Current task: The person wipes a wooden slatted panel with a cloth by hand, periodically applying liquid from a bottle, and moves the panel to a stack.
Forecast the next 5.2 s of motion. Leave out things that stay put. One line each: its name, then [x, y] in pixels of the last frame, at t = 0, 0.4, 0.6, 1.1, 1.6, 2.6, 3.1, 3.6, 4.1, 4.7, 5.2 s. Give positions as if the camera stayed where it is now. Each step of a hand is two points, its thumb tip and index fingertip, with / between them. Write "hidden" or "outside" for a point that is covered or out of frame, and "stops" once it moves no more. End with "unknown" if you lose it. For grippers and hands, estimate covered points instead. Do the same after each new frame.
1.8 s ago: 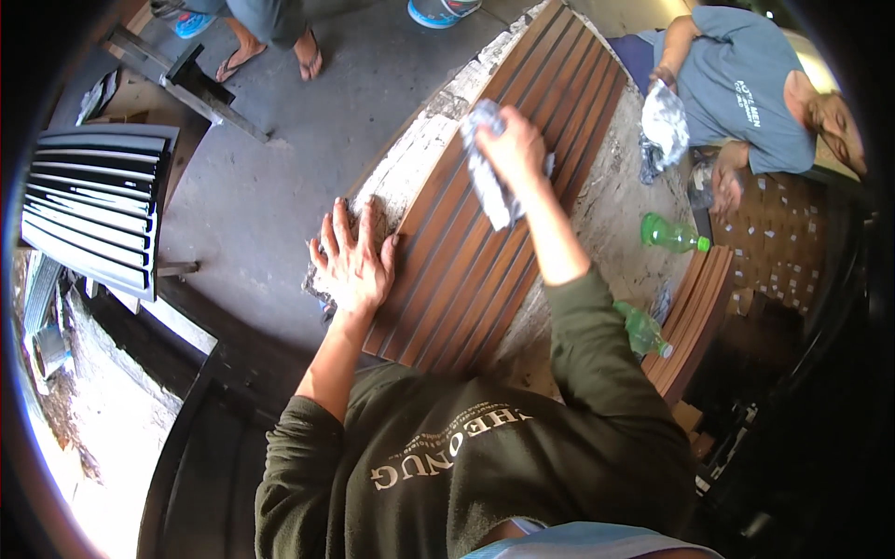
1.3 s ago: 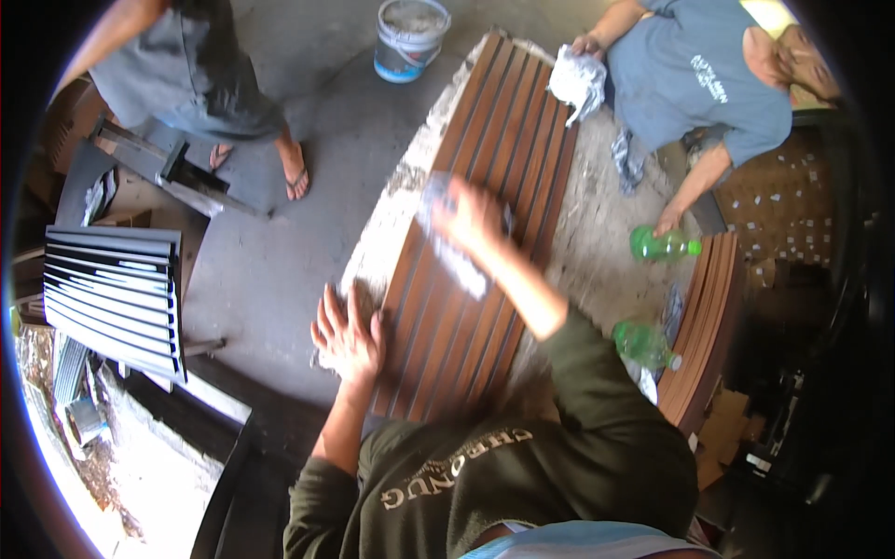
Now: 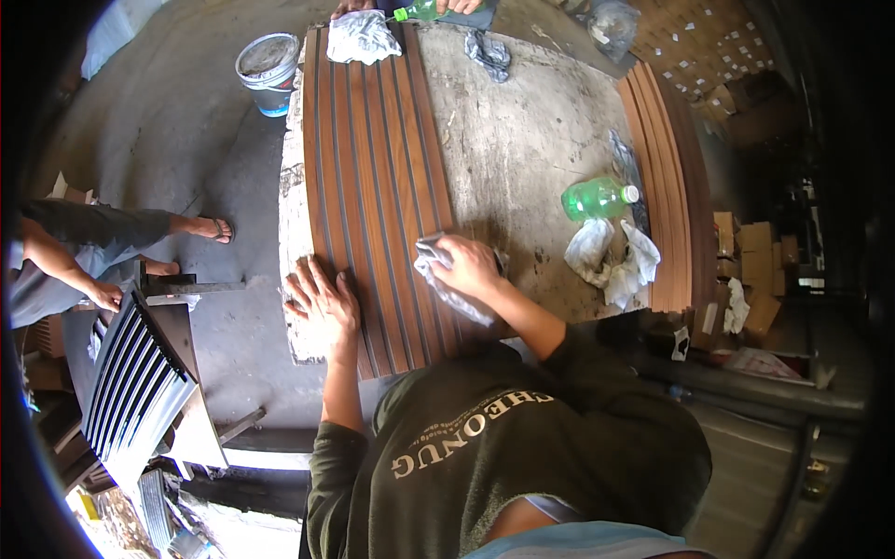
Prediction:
grey-blue stained rag: [447, 279] [435, 136] [441, 215] [434, 178] [492, 388] [529, 272] [635, 218] [729, 193] [748, 181] [766, 183] [732, 321]
left hand: [338, 275]/[308, 259] [342, 281]/[312, 262] [337, 283]/[306, 266] [335, 280]/[305, 262] [325, 295]/[296, 283] [671, 494]/[673, 485] [659, 527]/[665, 515] [700, 465]/[716, 451] [685, 477]/[700, 475] [678, 455]/[688, 453] [536, 464]/[554, 452]
right hand: [436, 258]/[444, 244] [425, 107]/[437, 100] [427, 192]/[430, 179] [416, 149]/[428, 135] [484, 370]/[490, 354] [513, 257]/[517, 230] [630, 210]/[629, 193] [739, 171]/[745, 162] [782, 172]/[776, 171] [770, 207]/[780, 180] [774, 330]/[774, 297]

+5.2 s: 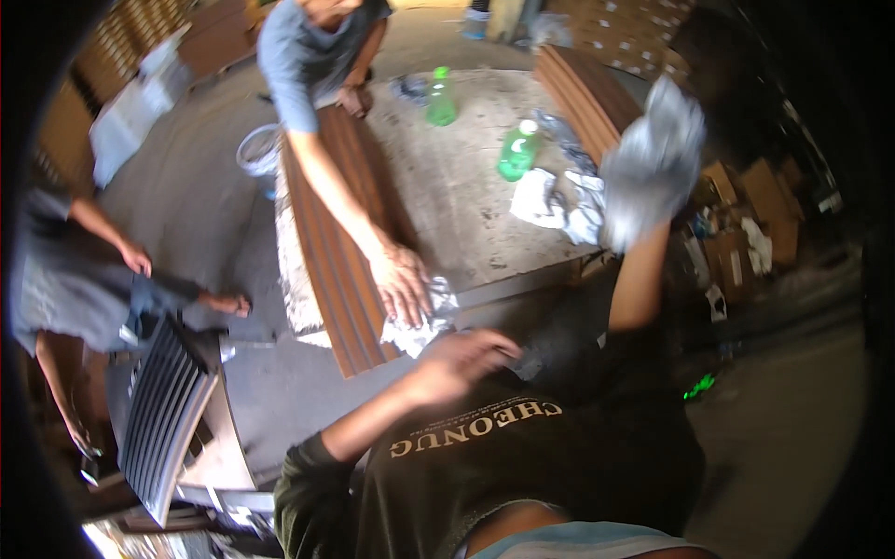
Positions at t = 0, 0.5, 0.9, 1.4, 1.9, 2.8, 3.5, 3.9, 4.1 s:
grey-blue stained rag: [652, 161] [436, 295] [428, 291] [418, 288] [394, 266] [342, 191] [443, 192] [449, 158] [449, 158]
left hand: [495, 365]/[513, 349] [327, 324]/[325, 332] [322, 329]/[329, 341] [320, 333]/[325, 341] [321, 333]/[326, 341] [329, 329]/[335, 340] [320, 342]/[323, 346] [304, 347]/[301, 354] [305, 328]/[299, 331]
right hand: [703, 145]/[678, 117] [418, 280]/[422, 269] [411, 284]/[401, 277] [401, 283]/[391, 277] [375, 268]/[363, 264] [311, 189]/[311, 178] [424, 174]/[426, 165] [465, 196]/[474, 161] [518, 229]/[526, 195]

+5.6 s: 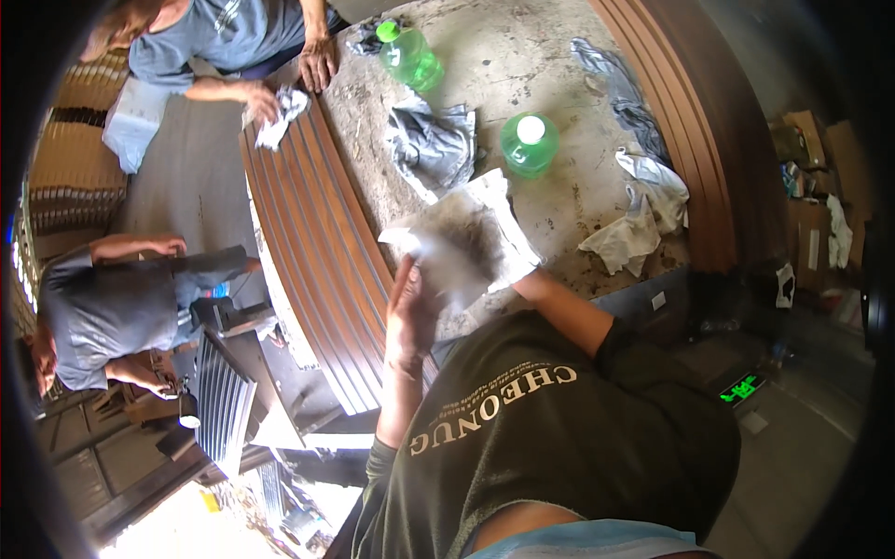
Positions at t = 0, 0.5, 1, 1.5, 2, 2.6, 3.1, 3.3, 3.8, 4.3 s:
white stained cloth: [466, 238] [487, 239] [539, 223] [475, 235] [465, 241] [433, 241] [360, 229] [356, 242] [332, 246] [356, 270]
left hand: [412, 275]/[428, 245] [513, 284]/[492, 234] [530, 233]/[519, 218] [407, 264]/[428, 250] [433, 260]/[421, 251] [400, 306]/[400, 305] [410, 261]/[358, 234] [406, 274]/[363, 243] [290, 293]/[298, 287] [371, 307]/[346, 279]
right hand: [460, 228]/[440, 230] [501, 226]/[466, 215] [530, 224]/[517, 201] [529, 195]/[486, 192] [503, 188]/[455, 193] [464, 213]/[468, 177] [359, 225]/[342, 197] [362, 254]/[329, 222] [332, 180]/[324, 176] [240, 218]/[237, 206]

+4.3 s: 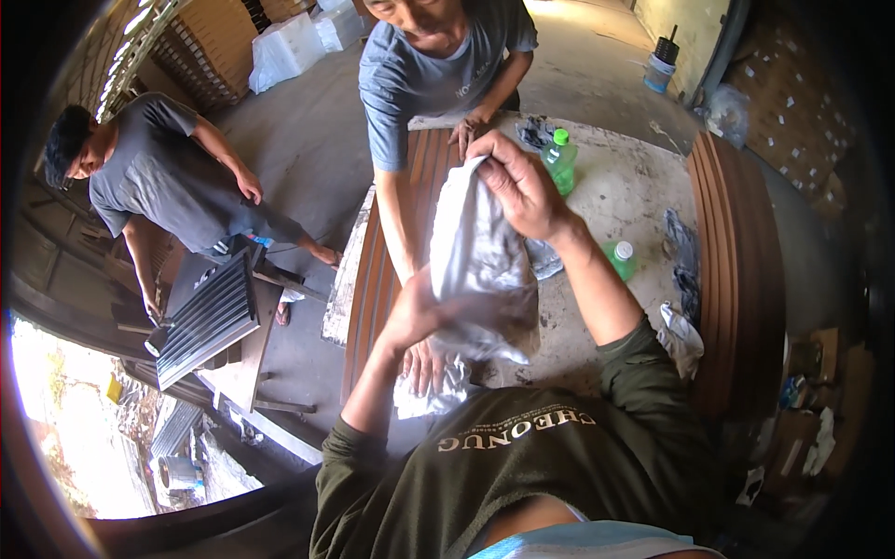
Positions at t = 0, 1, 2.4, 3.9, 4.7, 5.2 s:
white stained cloth: [481, 266] [398, 338] [406, 303] [421, 347] [402, 337] [446, 321]
left hand: [463, 303]/[456, 273] [384, 418]/[381, 403] [340, 270]/[340, 257] [361, 328]/[359, 316] [348, 313]/[342, 306] [445, 354]/[423, 325]
right hand: [478, 167]/[472, 160] [481, 343]/[471, 341] [460, 261]/[461, 228] [460, 312]/[464, 302] [415, 303]/[407, 310] [497, 246]/[481, 242]

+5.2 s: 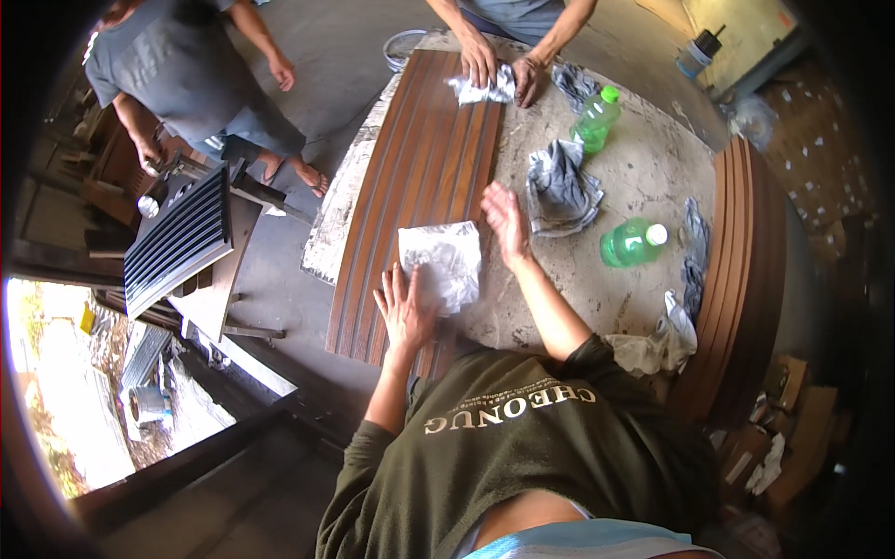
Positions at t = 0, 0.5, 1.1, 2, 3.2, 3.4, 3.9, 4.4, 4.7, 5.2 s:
white stained cloth: [441, 266] [492, 241] [566, 324] [576, 279] [551, 270] [571, 274] [616, 337] [406, 255] [445, 145] [397, 166]
green bottle with white cap: [632, 243] [632, 243] [628, 237] [537, 267] [511, 266] [536, 266] [619, 244] stops
left hand: [436, 302]/[415, 267] [514, 268]/[508, 254] [615, 263]/[614, 209] [511, 278]/[541, 240] [498, 276]/[512, 246] [523, 280]/[537, 233] [604, 266]/[603, 212] [341, 315]/[336, 329] [334, 318]/[342, 319] [332, 316]/[336, 313]
right hand: [513, 193]/[492, 184] [538, 230]/[485, 220] [589, 322]/[582, 300] [616, 271]/[599, 247] [592, 259]/[568, 243] [599, 270]/[577, 241] [646, 332]/[625, 305] [397, 292]/[383, 254] [433, 157]/[435, 129] [382, 191]/[371, 164]

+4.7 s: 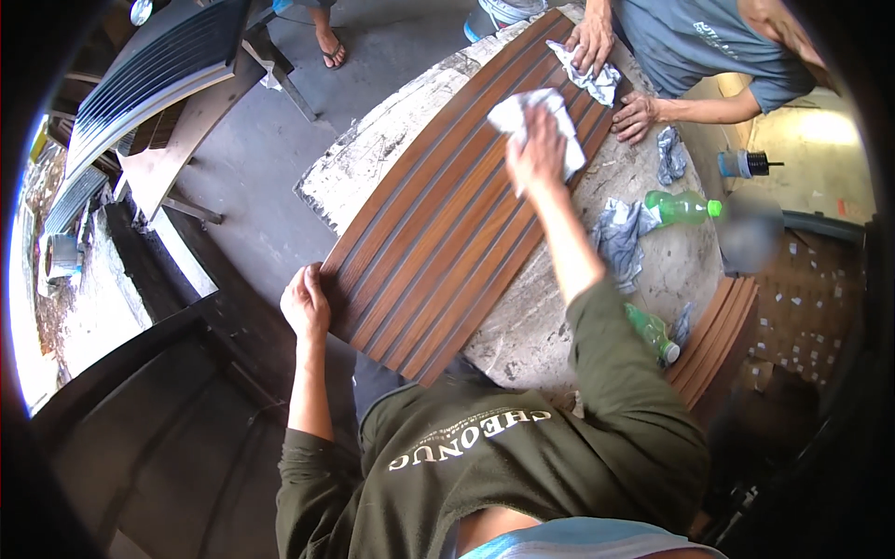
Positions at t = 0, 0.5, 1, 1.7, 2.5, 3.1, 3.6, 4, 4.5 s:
white stained cloth: [537, 131] [477, 122] [498, 150] [380, 302] [404, 317] [485, 342] [353, 279] [482, 242] [460, 304]
left hand: [312, 267]/[317, 268] [311, 266]/[316, 261] [340, 262]/[299, 223] [335, 234]/[333, 238] [353, 237]/[346, 232] [283, 240]/[300, 223] [420, 326]/[415, 306] [421, 327]/[415, 309] [350, 234]/[328, 235]
right hand: [517, 134]/[537, 107] [442, 139]/[445, 99] [470, 153]/[493, 116] [356, 344]/[340, 302] [385, 350]/[359, 319] [497, 365]/[487, 322] [332, 294]/[307, 262] [468, 241]/[471, 206] [463, 306]/[467, 289]

